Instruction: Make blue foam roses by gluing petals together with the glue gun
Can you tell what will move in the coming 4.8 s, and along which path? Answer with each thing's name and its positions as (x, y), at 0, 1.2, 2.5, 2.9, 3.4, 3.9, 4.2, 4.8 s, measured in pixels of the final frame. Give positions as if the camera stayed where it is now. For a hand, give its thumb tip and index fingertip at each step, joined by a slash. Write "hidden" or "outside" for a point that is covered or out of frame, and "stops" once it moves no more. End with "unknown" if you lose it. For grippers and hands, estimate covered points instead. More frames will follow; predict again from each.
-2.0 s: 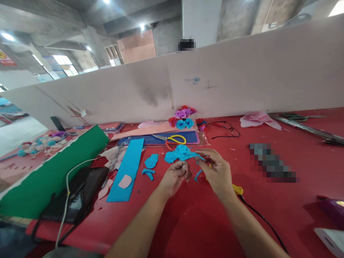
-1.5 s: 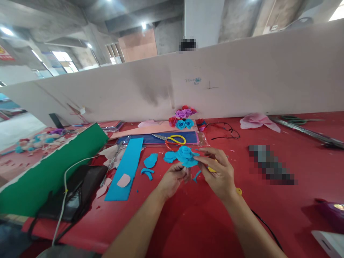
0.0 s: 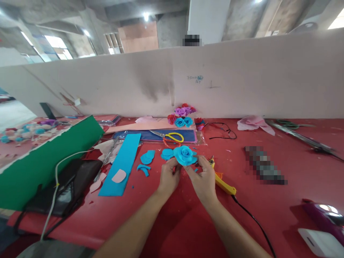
left hand: (181, 165)/(187, 165) (186, 165)/(191, 169) (187, 163)/(192, 163) (186, 162)/(192, 162) (190, 164)/(196, 163) (190, 165)/(196, 164) (191, 165)/(197, 165) (186, 162)/(190, 168)
right hand: (186, 162)/(187, 162) (187, 159)/(184, 160) (187, 160)/(184, 159) (185, 161)/(185, 156) (188, 159)/(186, 157) (191, 156)/(188, 158) (188, 159)/(187, 159) (189, 159)/(187, 158)

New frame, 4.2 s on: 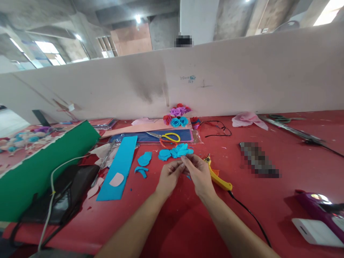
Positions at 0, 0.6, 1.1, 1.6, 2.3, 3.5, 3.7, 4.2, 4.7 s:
blue foam rose: (180, 150) (176, 151) (181, 155) (183, 156) (183, 157) (185, 158) (185, 159) (182, 159) (180, 155)
left hand: (187, 164)/(192, 163) (182, 162)/(186, 167) (181, 164)/(186, 160) (180, 166)/(188, 165) (172, 156)/(174, 162) (170, 156)/(172, 160) (171, 158)/(172, 162) (166, 154)/(171, 158) (179, 162)/(181, 157)
right hand: (183, 158)/(182, 158) (185, 159)/(182, 157) (179, 163)/(178, 158) (181, 164)/(178, 159) (183, 164)/(182, 161) (184, 166)/(184, 162) (185, 166)/(183, 162) (182, 166)/(181, 160) (182, 163)/(180, 158)

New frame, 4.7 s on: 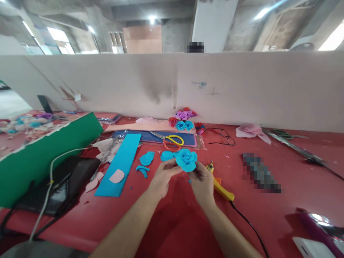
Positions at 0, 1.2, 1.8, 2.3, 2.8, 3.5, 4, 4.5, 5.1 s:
blue foam rose: (186, 159) (182, 161) (177, 162) (180, 161) (178, 160) (177, 162) (176, 158) (179, 161) (183, 168)
left hand: (186, 166)/(187, 161) (183, 167)/(185, 165) (177, 165)/(177, 166) (176, 167)/(180, 164) (174, 167)/(177, 167) (176, 166)/(178, 169) (181, 164)/(182, 161) (186, 169)/(186, 168) (185, 169)/(183, 174)
right hand: (187, 168)/(185, 162) (186, 170)/(187, 162) (185, 168)/(186, 170) (185, 170)/(186, 170) (187, 169)/(185, 168) (187, 173)/(181, 171) (187, 167)/(186, 161) (183, 168)/(184, 164) (185, 172)/(180, 168)

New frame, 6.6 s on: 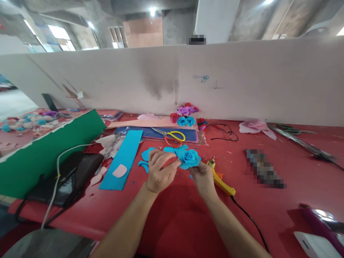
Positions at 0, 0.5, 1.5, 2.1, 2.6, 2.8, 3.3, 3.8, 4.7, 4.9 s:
left hand: (175, 163)/(183, 164) (179, 161)/(179, 163) (177, 156)/(178, 164) (178, 156)/(180, 164) (182, 159)/(185, 166) (180, 158)/(184, 168) (177, 153)/(178, 158) (176, 153)/(180, 163) (195, 166)/(194, 163) (193, 162)/(192, 156)

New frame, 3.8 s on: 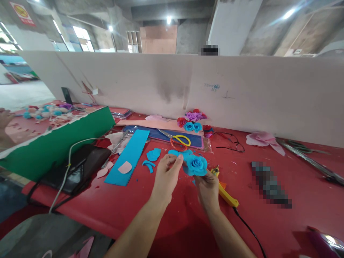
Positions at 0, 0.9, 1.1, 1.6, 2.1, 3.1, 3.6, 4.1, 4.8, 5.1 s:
blue foam rose: (196, 164) (198, 164) (197, 162) (184, 159) (188, 163) (187, 162) (189, 166) (186, 159) stops
left hand: (184, 156)/(187, 166) (201, 171)/(200, 168) (199, 167)/(198, 161) (187, 162)/(187, 165) (183, 164)/(185, 167) (182, 164)/(183, 167) (186, 166)/(187, 169) (181, 164)/(184, 166) (184, 162)/(183, 166) (186, 162)/(185, 165)

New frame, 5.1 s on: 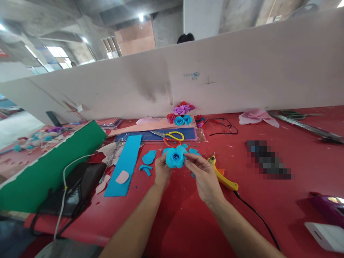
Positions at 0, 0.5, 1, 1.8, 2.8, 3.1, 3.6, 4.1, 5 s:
blue foam rose: (175, 157) (178, 159) (178, 159) hidden (180, 151) (182, 151) (183, 151) (183, 153) (181, 157)
right hand: (186, 160)/(185, 155) (187, 159)/(185, 162) (188, 159)/(187, 156) (195, 157)/(196, 153) (195, 157)/(192, 151) (195, 157)/(190, 152) (195, 158)/(189, 153) (194, 158)/(189, 154) (194, 153)/(190, 152)

